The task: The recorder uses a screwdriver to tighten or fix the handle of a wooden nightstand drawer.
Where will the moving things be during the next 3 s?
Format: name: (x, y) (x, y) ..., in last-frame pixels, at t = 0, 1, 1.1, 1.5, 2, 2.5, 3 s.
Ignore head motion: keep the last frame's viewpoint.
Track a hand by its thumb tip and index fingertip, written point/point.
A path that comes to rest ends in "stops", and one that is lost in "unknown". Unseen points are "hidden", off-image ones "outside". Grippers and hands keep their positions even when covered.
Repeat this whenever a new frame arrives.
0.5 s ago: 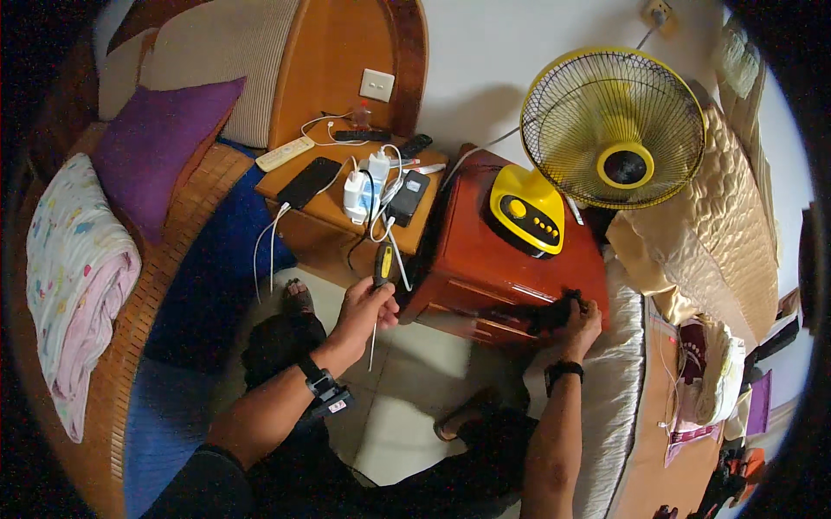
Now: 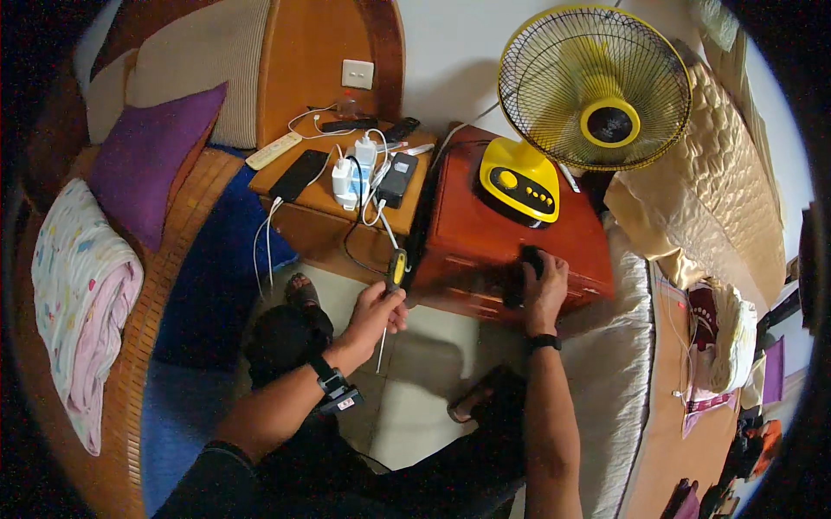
yellow and black screwdriver: (395, 279) (389, 291) (378, 289) (392, 292) (399, 290) (412, 292) (411, 290)
black cloth: (522, 274) (415, 292) (406, 288) (429, 274) (490, 289) (430, 263) (480, 277)
left hand: (401, 291)/(400, 300) (397, 300)/(398, 311) (386, 298)/(388, 308) (400, 302)/(400, 311) (407, 300)/(406, 309) (418, 305)/(416, 312) (417, 301)/(414, 309)
right hand: (531, 266)/(540, 254) (430, 278)/(434, 284) (419, 276)/(424, 283) (459, 259)/(461, 267) (512, 276)/(512, 284) (459, 254)/(458, 256) (512, 270)/(511, 269)

